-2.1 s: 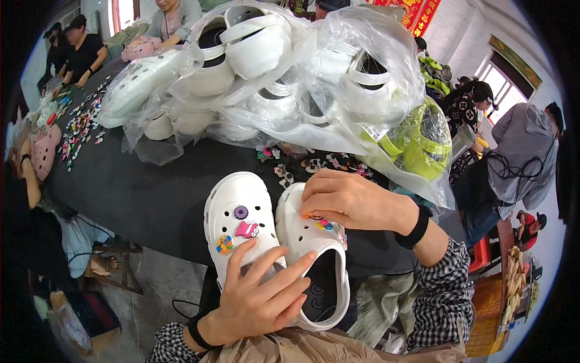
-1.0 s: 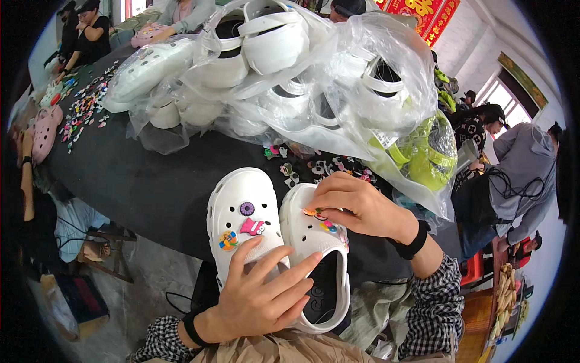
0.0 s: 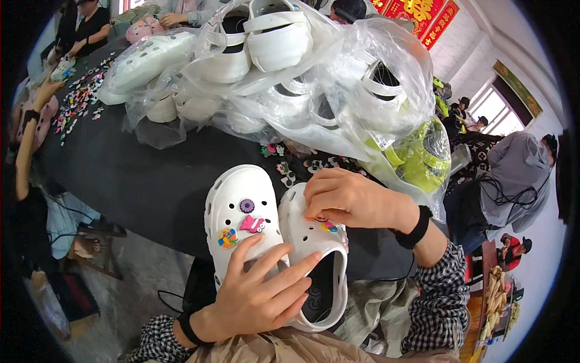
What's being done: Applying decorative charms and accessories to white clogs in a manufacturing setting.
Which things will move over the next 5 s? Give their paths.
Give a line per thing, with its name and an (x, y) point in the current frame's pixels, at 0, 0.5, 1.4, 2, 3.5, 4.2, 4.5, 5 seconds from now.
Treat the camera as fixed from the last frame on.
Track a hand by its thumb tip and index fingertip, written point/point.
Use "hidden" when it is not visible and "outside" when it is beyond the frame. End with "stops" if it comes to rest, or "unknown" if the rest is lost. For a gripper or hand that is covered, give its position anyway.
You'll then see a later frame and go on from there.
left hand: (300, 295)/(300, 286) (303, 298)/(302, 290) (301, 299)/(302, 289) (296, 300)/(293, 290) (276, 301)/(289, 291) (276, 297)/(287, 286) (278, 296)/(290, 285) (289, 295)/(297, 286)
right hand: (319, 220)/(316, 216) (309, 212)/(311, 208) (308, 216)/(294, 194) (311, 212)/(304, 200) (294, 220)/(295, 213) (366, 193)/(362, 177) (356, 193)/(354, 179) (348, 191)/(347, 176)

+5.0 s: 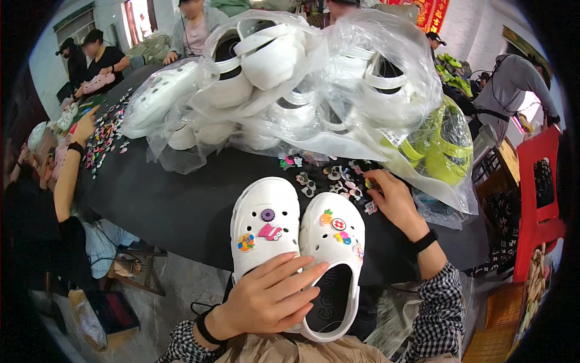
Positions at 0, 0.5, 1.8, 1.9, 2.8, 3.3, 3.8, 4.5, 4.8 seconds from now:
left hand: (306, 302)/(315, 292) (308, 304)/(315, 293) (300, 302)/(308, 292) (300, 303)/(307, 292) (295, 301)/(306, 292) (297, 303)/(307, 292) (296, 305)/(308, 295) (299, 304)/(312, 292) (290, 305)/(305, 293)
right hand: (371, 192)/(367, 177) (374, 186)/(374, 171) (384, 194)/(382, 175) (384, 194)/(381, 175) (381, 189)/(370, 178) (398, 196)/(394, 177) (390, 197)/(385, 182) (381, 205)/(385, 194) (383, 197)/(382, 189)

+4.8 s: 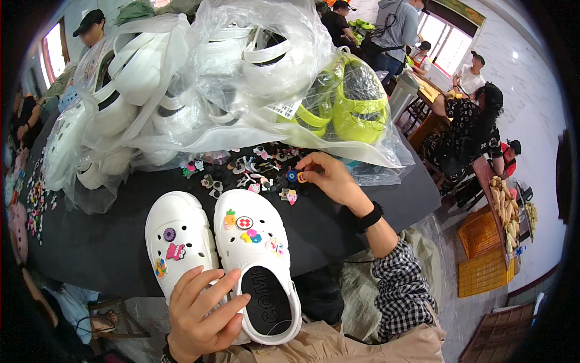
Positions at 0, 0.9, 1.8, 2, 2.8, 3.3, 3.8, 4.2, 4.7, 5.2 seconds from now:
white clog with red-and-white round charm: (256, 261) (254, 261) (257, 258) (255, 258) (254, 257) (255, 258) (253, 258) (251, 258) (245, 239) (252, 252)
green cactus charm: hidden hidden hidden hidden hidden hidden hidden hidden (236, 168) (211, 216)
small orange charm: (302, 177) (306, 162) hidden hidden hidden hidden hidden hidden hidden hidden
left hand: (234, 316)/(243, 301) (244, 308)/(249, 296) (241, 305)/(246, 293) (241, 307)/(246, 294) (240, 310)/(250, 296) (243, 311)/(250, 297) (243, 309)/(246, 296) (248, 307)/(247, 293) (240, 288)/(243, 271) (224, 299)/(227, 279)
right hand: (303, 175)/(299, 168) (309, 163)/(301, 159) (268, 161)/(257, 151) (255, 174)/(249, 158) (254, 147)/(247, 132) (261, 162)/(247, 156) (261, 158)/(253, 152) (245, 163)/(245, 157) (241, 176)/(231, 163) (221, 221)/(206, 212)

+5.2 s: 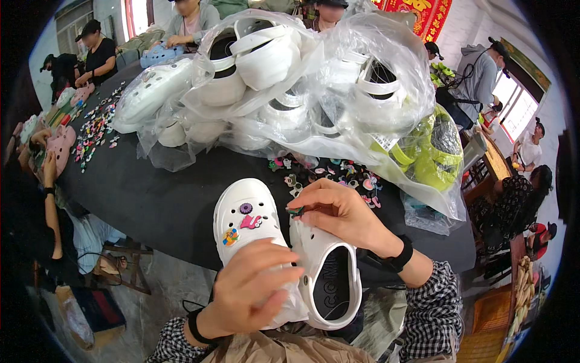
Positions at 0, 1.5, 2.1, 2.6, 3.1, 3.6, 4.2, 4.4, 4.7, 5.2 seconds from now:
white clog with purple and pink charms: (254, 240) (250, 250) (254, 249) stops
green cactus charm: (295, 211) (264, 210) (263, 213) (268, 214) (271, 215) (271, 216) (268, 213) (268, 215) (268, 218) (263, 221)
left hand: (286, 287)/(299, 270) (254, 268)/(266, 250) (257, 264)/(271, 248) (261, 266)/(276, 248) (263, 264)/(278, 247) (257, 256)/(268, 225) (257, 257)/(268, 226) (257, 258)/(268, 226) (259, 258)/(269, 229) (259, 258)/(268, 231)
right hand: (303, 218)/(292, 207) (275, 209)/(262, 202) (273, 212)/(265, 204) (274, 211)/(271, 205) (276, 211)/(272, 203) (276, 210)/(271, 204) (269, 208)/(262, 176) (267, 213)/(257, 187) (266, 216)/(258, 185) (265, 218)/(252, 186)

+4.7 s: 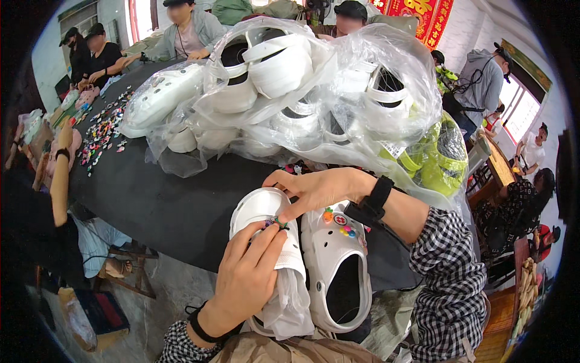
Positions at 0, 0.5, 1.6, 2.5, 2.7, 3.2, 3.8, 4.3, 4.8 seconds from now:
white clog with purple and pink charms: (270, 254) (268, 256) (255, 250) stops
green cactus charm: (279, 224) (275, 228) (330, 181) hidden hidden hidden hidden hidden hidden
left hand: (271, 264)/(281, 235) (271, 264)/(280, 237) (249, 256)/(273, 239) (238, 260)/(265, 241) (238, 260)/(266, 240) (234, 260)/(263, 241) (234, 262)/(264, 243) (229, 261)/(257, 242) (230, 261)/(258, 241)
right hand: (278, 223)/(268, 192) (277, 225)/(263, 193) (336, 183)/(329, 178) (337, 141)/(338, 135) (329, 147)/(330, 142) (348, 162)/(339, 154) (355, 148)/(348, 143) (333, 159)/(330, 146) (338, 174)/(332, 156)

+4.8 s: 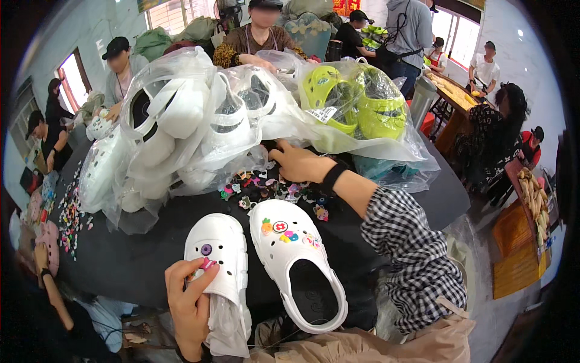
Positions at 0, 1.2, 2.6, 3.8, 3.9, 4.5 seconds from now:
right hand: (283, 172)/(272, 157) (311, 149)/(293, 147) (289, 169)/(279, 153) (309, 164)/(303, 164) (309, 164)/(304, 164) (304, 146)/(301, 143)

